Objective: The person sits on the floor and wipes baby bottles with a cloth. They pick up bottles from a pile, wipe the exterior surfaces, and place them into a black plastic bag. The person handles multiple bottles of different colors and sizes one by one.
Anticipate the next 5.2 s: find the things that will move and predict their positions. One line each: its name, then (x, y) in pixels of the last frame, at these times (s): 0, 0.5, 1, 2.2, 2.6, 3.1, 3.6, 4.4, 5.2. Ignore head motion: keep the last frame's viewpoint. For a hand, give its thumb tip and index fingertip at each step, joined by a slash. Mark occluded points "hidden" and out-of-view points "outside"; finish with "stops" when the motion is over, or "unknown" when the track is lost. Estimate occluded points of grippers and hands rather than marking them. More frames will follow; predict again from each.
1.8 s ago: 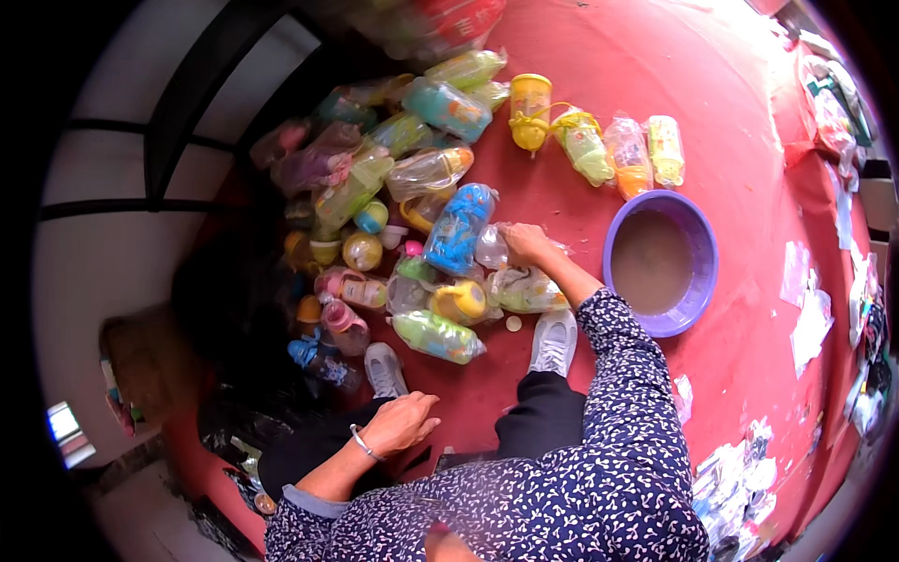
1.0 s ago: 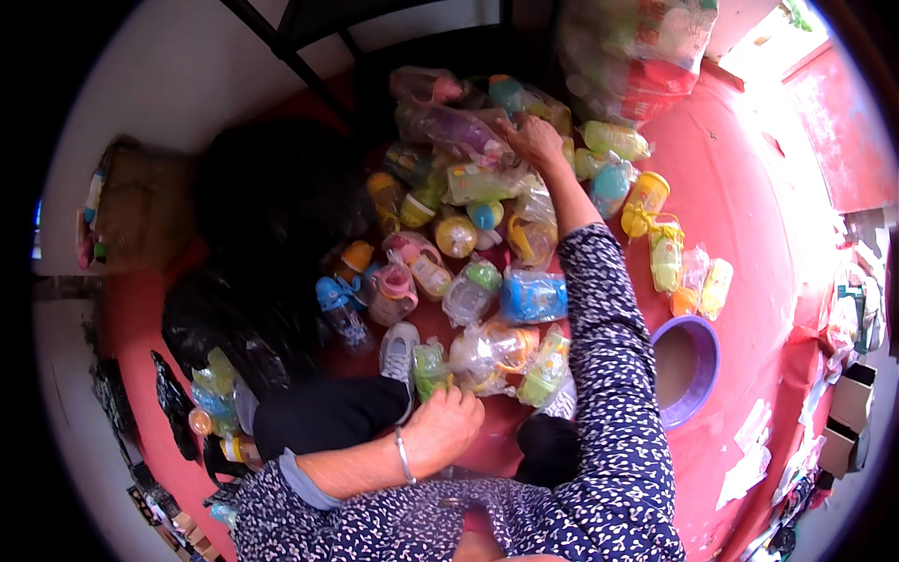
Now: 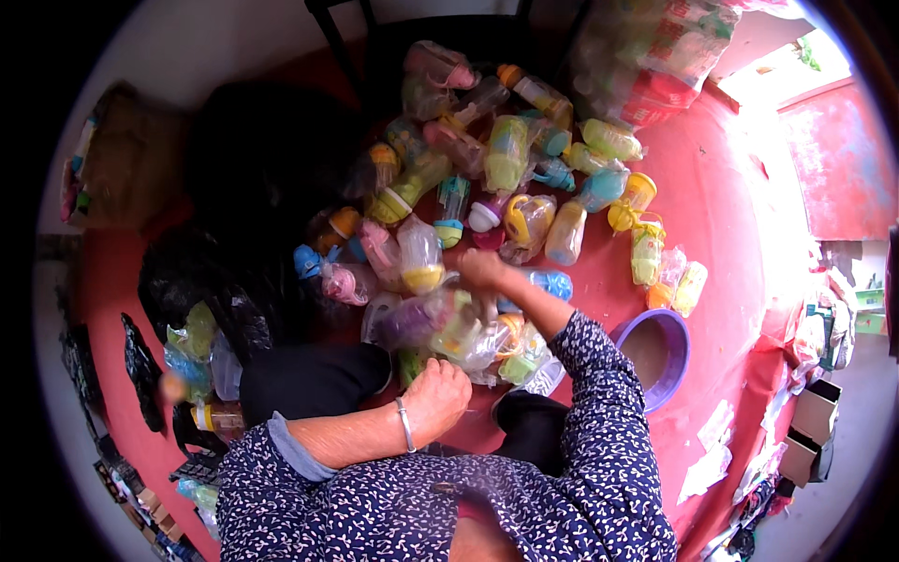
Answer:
grey-white wiping cloth: (485, 302) (493, 213) (516, 317) hidden (522, 208) (485, 251) (369, 249) (517, 208) (581, 198)
sippy cup with blue lid and handles: (545, 171) (545, 171) (545, 171) (548, 177) (548, 174) (463, 189) (383, 315) stops
wrapped green bottle with rabbit print: (458, 326) (462, 345) stops
wrapped lime bottle with blue print: (506, 153) (495, 153) (467, 288) (448, 271) stops
clear bottle with yellow handles: (527, 225) (527, 225) (527, 225) (527, 225) (527, 225) (489, 270) (495, 249) stops
small teal printed bottle: (548, 136) (548, 136) (548, 136) (548, 136) (548, 136) (548, 136) (548, 136) (521, 173) (517, 197)
left hand: (455, 397)/(456, 375) (438, 394)/(444, 370) (443, 398)/(450, 377) (444, 395)/(452, 373) (447, 393)/(456, 370) (441, 403)/(455, 380) (441, 400)/(453, 379) (445, 392)/(451, 375) (436, 404)/(451, 379)
right hand: (454, 286)/(448, 266) (497, 186)/(514, 139) (500, 292)/(478, 247) (527, 181)/(533, 174) (546, 191)/(555, 179) (479, 227)/(473, 198) (390, 293)/(393, 277) (527, 209)/(525, 203) (584, 173)/(611, 154)

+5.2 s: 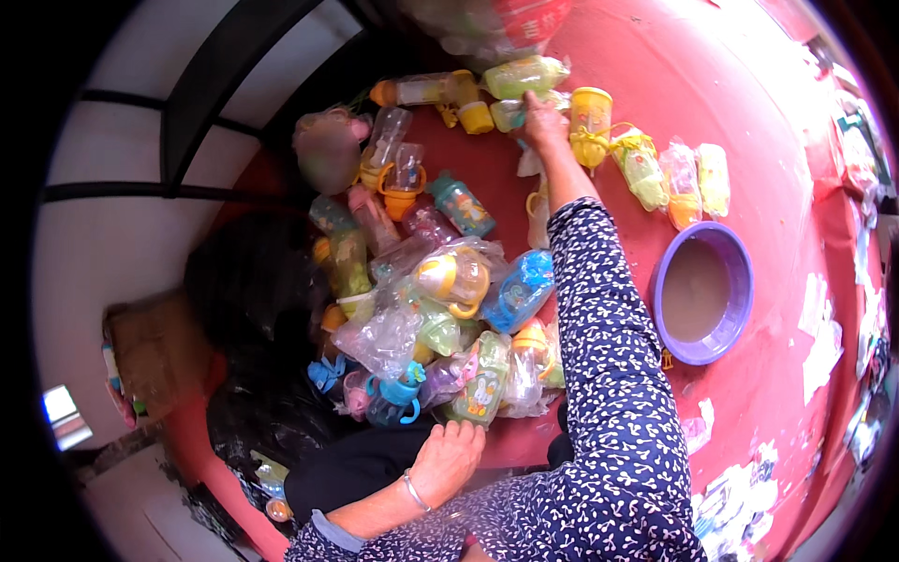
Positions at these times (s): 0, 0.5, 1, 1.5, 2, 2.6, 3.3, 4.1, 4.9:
grey-white wiping cloth: (530, 159) (520, 255) (604, 297) hidden hidden (558, 194) (601, 201) (567, 213) (590, 190)
yellow bottle with strap: (590, 126) (590, 126) (590, 126) (582, 126) (529, 194) (545, 314) stops
wrapped light green printed bottle: (641, 170) (641, 170) (641, 170) (641, 170) (641, 170) (641, 170) (600, 203) (552, 216) (481, 233)
wrapped teal bottle: (525, 126) (514, 226) (499, 193) stops
right hand: (514, 133)/(528, 93) (520, 241)/(534, 197) (577, 255)/(567, 260) (580, 169)/(593, 171) (526, 248)/(529, 249) (591, 168)/(605, 164) (597, 193)/(605, 198) (560, 206)/(552, 211) (613, 161)/(624, 168)

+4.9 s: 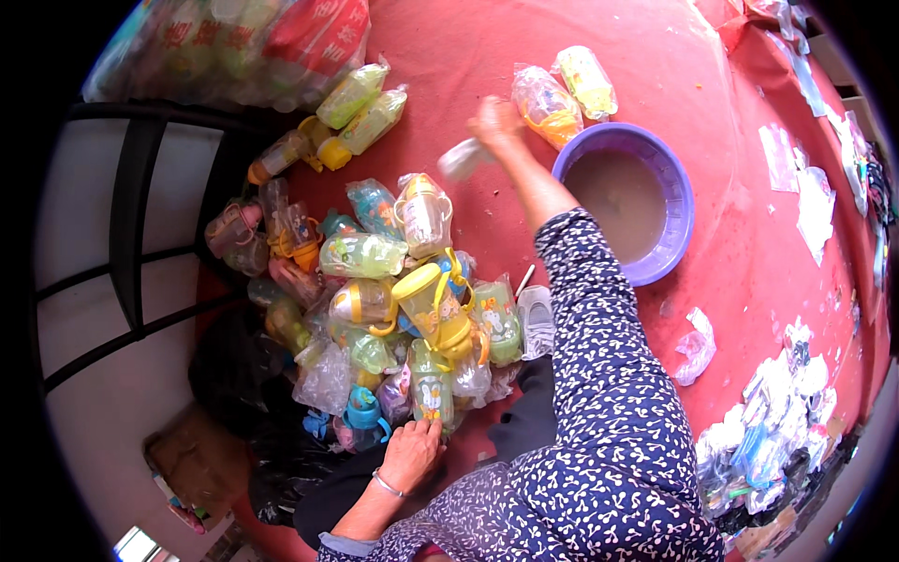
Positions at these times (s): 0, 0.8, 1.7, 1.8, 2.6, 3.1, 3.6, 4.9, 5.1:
grey-white wiping cloth: (462, 157) (509, 161) (477, 162) (503, 121) (553, 106) (522, 98) (484, 90) (525, 121) (460, 172)
pale green bottle with cartoon girl: (586, 81) (586, 81) (586, 81) (586, 81) (586, 81) (586, 81) (586, 81) (523, 83) (433, 164)
wrapped clear bottle with orange cap: (546, 105) (550, 103) (542, 108) (541, 97) (548, 98) (344, 231) (316, 328) stops
right hand: (471, 119)/(488, 118) (498, 140)/(505, 143) (491, 129)/(498, 138) (527, 81)/(526, 90) (540, 121)/(567, 100) (371, 225)/(363, 219) (485, 88)/(484, 90) (503, 110)/(533, 102) (453, 156)/(460, 157)

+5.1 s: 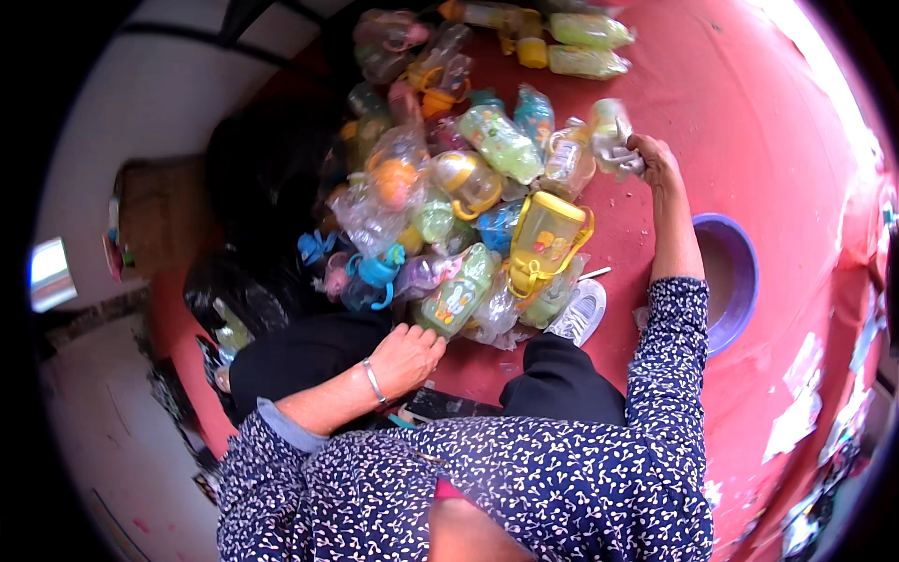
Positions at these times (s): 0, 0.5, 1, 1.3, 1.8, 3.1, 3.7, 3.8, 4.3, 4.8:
grey-white wiping cloth: (621, 156) (510, 219) (442, 277) (447, 179) (344, 208) (354, 244) (304, 219) (297, 230) (272, 279) (367, 294)
pale green bottle with cartoon girl: (610, 131) (448, 200) (307, 283) (331, 270) (310, 346) (307, 301) (269, 338) (248, 331) (248, 301) (264, 261)
left hand: (428, 363)/(437, 342) (446, 349)/(443, 336) (382, 275)/(352, 200) (380, 296)/(362, 215) (315, 230)/(399, 213) (299, 219)/(354, 203) (270, 239)/(341, 208) (258, 237)/(317, 207) (277, 206)/(322, 178) (260, 208)/(311, 168)
right hand: (630, 141)/(630, 146) (516, 203)/(520, 206) (436, 247)/(438, 244) (476, 136)/(460, 144) (340, 166)/(349, 135) (331, 257)/(334, 205) (319, 228)/(313, 196) (303, 260)/(295, 237) (290, 291)/(285, 281) (318, 258)/(337, 178)

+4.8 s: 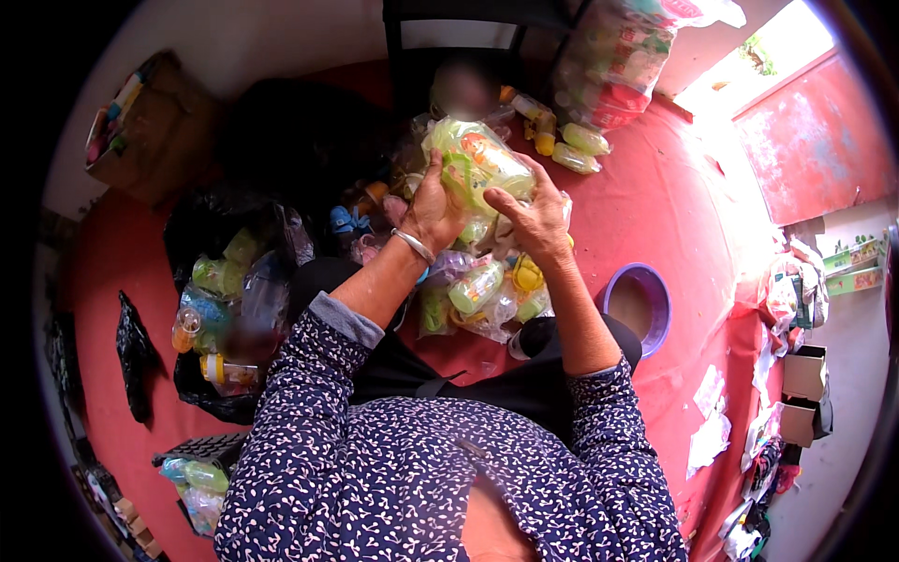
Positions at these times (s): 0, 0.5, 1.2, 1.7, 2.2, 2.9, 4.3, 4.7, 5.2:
grey-white wiping cloth: (506, 232) (568, 196) (583, 194) (601, 192) (579, 216) (552, 216) (597, 200) (578, 199) (542, 206)
pale green bottle with cartoon girl: (478, 169) (476, 191) (513, 222) (506, 232) (512, 221) (379, 127) (270, 347) stops
left hand: (430, 140)/(477, 140) (453, 157)/(494, 163) (519, 221)/(518, 180) (511, 232)/(511, 189) (478, 176)/(534, 202) (362, 153)/(359, 117) (273, 349)/(250, 350) (199, 353)/(170, 352) (160, 405)/(166, 403)
right hand: (491, 192)/(517, 154) (598, 156)/(577, 164) (624, 152)/(615, 153) (623, 150)/(632, 148) (561, 156)/(555, 162) (553, 158)/(547, 172) (613, 164)/(603, 167) (589, 166)/(582, 170) (543, 172)/(542, 173)

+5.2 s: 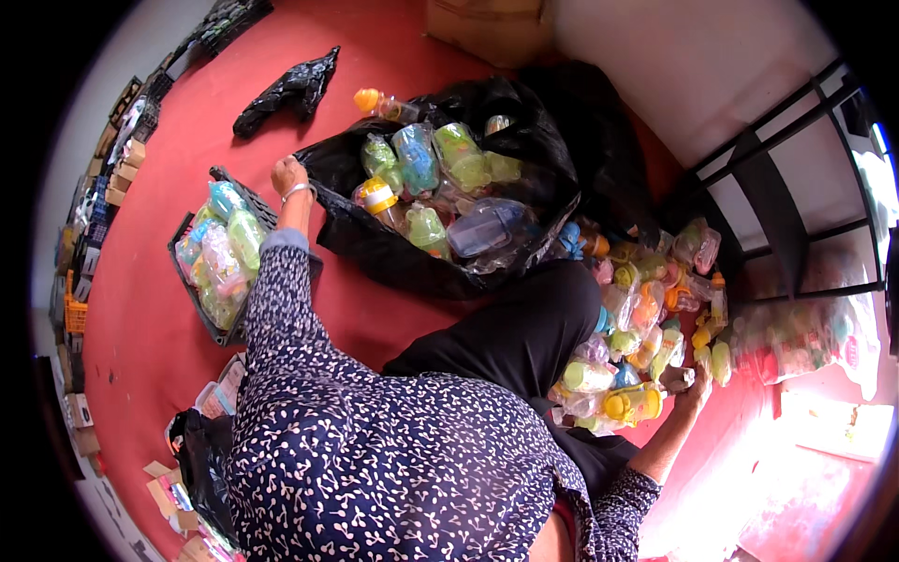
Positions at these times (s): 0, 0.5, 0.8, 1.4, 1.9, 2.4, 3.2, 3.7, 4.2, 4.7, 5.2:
grey-white wiping cloth: (677, 378) (678, 362) (682, 370) (679, 376) (709, 402) (720, 439) (602, 429) (616, 425) (630, 418) (644, 410) (661, 401)
yellow bottle with strap: (634, 403) (634, 403) (634, 403) (634, 403) (634, 403) (634, 403) (628, 414) (636, 394) (645, 390) (642, 381) (686, 367)
large black plastic bag: (438, 190) (447, 184) (435, 175) (445, 191) (482, 176) stops
left hand: (291, 153)/(294, 157) (313, 163)/(299, 162) (269, 38)/(264, 44) (281, 196)/(256, 184) (657, 274)/(667, 260) (608, 363)/(620, 351) (579, 389)/(588, 381) (585, 384)/(595, 377) (583, 384)/(593, 376) (571, 388)/(588, 378) (616, 375)/(638, 361)
right hand: (701, 361)/(699, 361) (701, 344)/(697, 346) (707, 353)/(704, 354) (706, 355)/(699, 357) (738, 405)/(733, 398) (738, 446)/(740, 439) (623, 406)/(619, 415) (633, 408)/(628, 407) (633, 414)/(661, 396) (640, 405)/(663, 391) (682, 385)/(676, 372)

